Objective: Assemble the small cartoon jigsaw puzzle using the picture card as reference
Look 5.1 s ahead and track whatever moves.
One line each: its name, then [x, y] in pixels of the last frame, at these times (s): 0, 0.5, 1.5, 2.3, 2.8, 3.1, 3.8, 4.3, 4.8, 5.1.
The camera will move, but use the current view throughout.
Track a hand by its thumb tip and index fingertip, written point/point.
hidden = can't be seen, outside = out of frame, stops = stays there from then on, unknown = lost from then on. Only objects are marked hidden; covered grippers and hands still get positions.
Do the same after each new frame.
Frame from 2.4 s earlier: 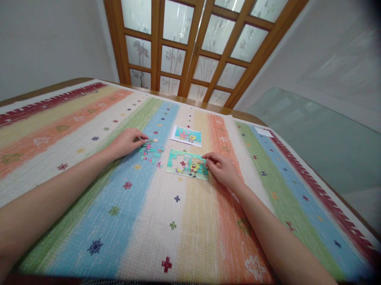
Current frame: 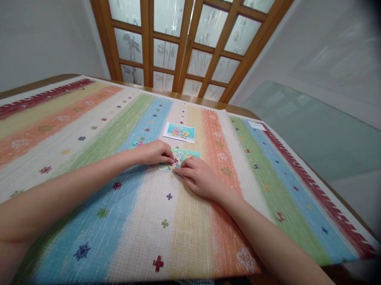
pink jigsaw piece: hidden hidden hidden hidden [139, 145] [139, 145] [139, 145] [139, 145] [138, 146] [147, 149]
left hand: [172, 162]/[173, 164] [174, 164]/[175, 164] [160, 168]/[168, 163] [160, 170]/[168, 164] [134, 139]/[140, 139] [133, 145]/[138, 145] [134, 143]/[139, 140] [141, 147]/[142, 143] [141, 147]/[139, 143] [148, 151]/[145, 148]
right hand: [182, 175]/[173, 174] [181, 176]/[172, 174] [181, 171]/[173, 164] [177, 171]/[172, 167] [177, 169]/[170, 165] [177, 169]/[170, 166] [188, 166]/[180, 164] stops

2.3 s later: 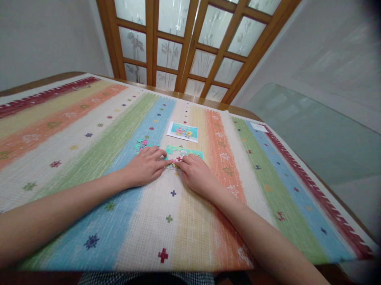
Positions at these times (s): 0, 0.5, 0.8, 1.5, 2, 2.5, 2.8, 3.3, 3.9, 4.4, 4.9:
pink jigsaw piece: hidden [145, 143] [145, 143] [145, 143] [144, 143] [143, 144] [153, 147] [176, 156] [174, 154] [178, 158] [181, 161]
left hand: [165, 167]/[172, 163] [140, 136]/[145, 137] [139, 143]/[143, 143] [139, 141]/[144, 138] [146, 145]/[147, 141] [146, 145]/[144, 141] [153, 149]/[150, 146] [176, 155]/[173, 157] [174, 153]/[171, 153] [178, 158]/[176, 158] [179, 160]/[177, 159]
right hand: [181, 169]/[176, 166] [181, 167]/[173, 164] [181, 167]/[174, 164] [192, 165]/[184, 163] [191, 164]/[183, 162] [191, 164]/[183, 163] [190, 164]/[182, 163] [190, 168]/[181, 168] [185, 166]/[179, 162] [184, 170]/[179, 171] [185, 170]/[180, 172]

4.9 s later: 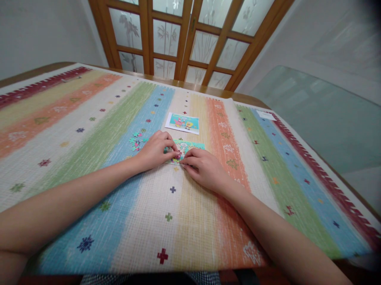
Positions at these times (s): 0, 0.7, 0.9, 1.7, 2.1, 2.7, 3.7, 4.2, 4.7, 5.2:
left hand: [178, 154]/[176, 153] [179, 155]/[177, 151] [176, 149]/[176, 148] [172, 142]/[174, 140] [134, 134]/[141, 134] [127, 135]/[132, 135] [155, 161]/[156, 154] [155, 160]/[153, 155] [153, 162]/[153, 153] [153, 161]/[151, 155]
right hand: [185, 165]/[180, 167] [183, 164]/[178, 162] [183, 164]/[179, 164] [184, 161]/[178, 162] [182, 162]/[179, 163] [189, 162]/[181, 159] [189, 160]/[182, 159] [190, 158]/[182, 155] stops

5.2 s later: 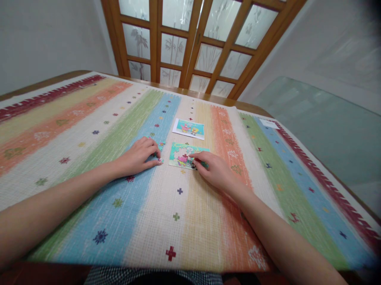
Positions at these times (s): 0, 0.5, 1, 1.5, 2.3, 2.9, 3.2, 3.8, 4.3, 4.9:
pink and white jigsaw piece: [160, 160] [163, 158] [164, 158] [182, 149] [184, 154] stops
left hand: [161, 163]/[159, 158] [165, 162]/[158, 157] [164, 161]/[159, 157] [168, 166]/[170, 158] [172, 177]/[181, 164] stops
right hand: [196, 162]/[188, 158] [198, 156]/[190, 153] [165, 156]/[167, 163] [181, 148]/[185, 153] [186, 153]/[187, 156] [186, 154]/[187, 158] [188, 153]/[189, 158] [193, 153]/[186, 152] [195, 160]/[184, 158] [199, 152]/[189, 147]

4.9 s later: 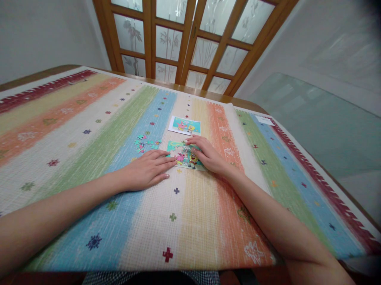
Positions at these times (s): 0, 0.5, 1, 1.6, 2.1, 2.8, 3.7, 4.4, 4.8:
turquoise and pink jigsaw piece: hidden hidden [151, 153] [151, 153] [149, 154] [151, 152] [176, 158] [184, 155] [184, 155]
left hand: [169, 177]/[178, 163] [167, 175]/[177, 163] [144, 145]/[146, 145] [138, 139]/[140, 138] [152, 159]/[149, 150] [152, 156]/[149, 150] [176, 159]/[168, 160] [178, 170]/[183, 160] [177, 170]/[183, 160]
right hand: [195, 150]/[185, 146] [211, 146]/[208, 141] [208, 153]/[200, 149] [209, 152]/[201, 150] [209, 152]/[200, 151] [209, 152]/[200, 151] [181, 165]/[176, 162] [191, 158]/[186, 158] [192, 160]/[186, 159]

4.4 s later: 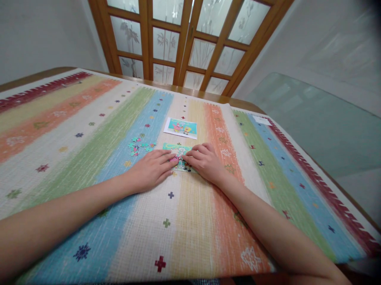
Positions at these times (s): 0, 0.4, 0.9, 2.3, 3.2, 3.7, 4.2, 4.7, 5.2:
turquoise and pink jigsaw piece: [179, 158] [179, 158] [179, 157] [174, 165] [166, 154] [170, 151] [171, 151] [167, 151] [167, 150]
left hand: [173, 173]/[179, 163] [172, 173]/[179, 163] [173, 173]/[178, 163] [173, 163]/[171, 167] [168, 155]/[163, 159] [172, 153]/[166, 155] [172, 154]/[166, 156] [169, 150]/[162, 153] [169, 148]/[161, 154]
right hand: [187, 161]/[181, 161] [187, 162]/[181, 162] [187, 162]/[181, 162] [178, 170]/[177, 171] [177, 169]/[175, 165] stops

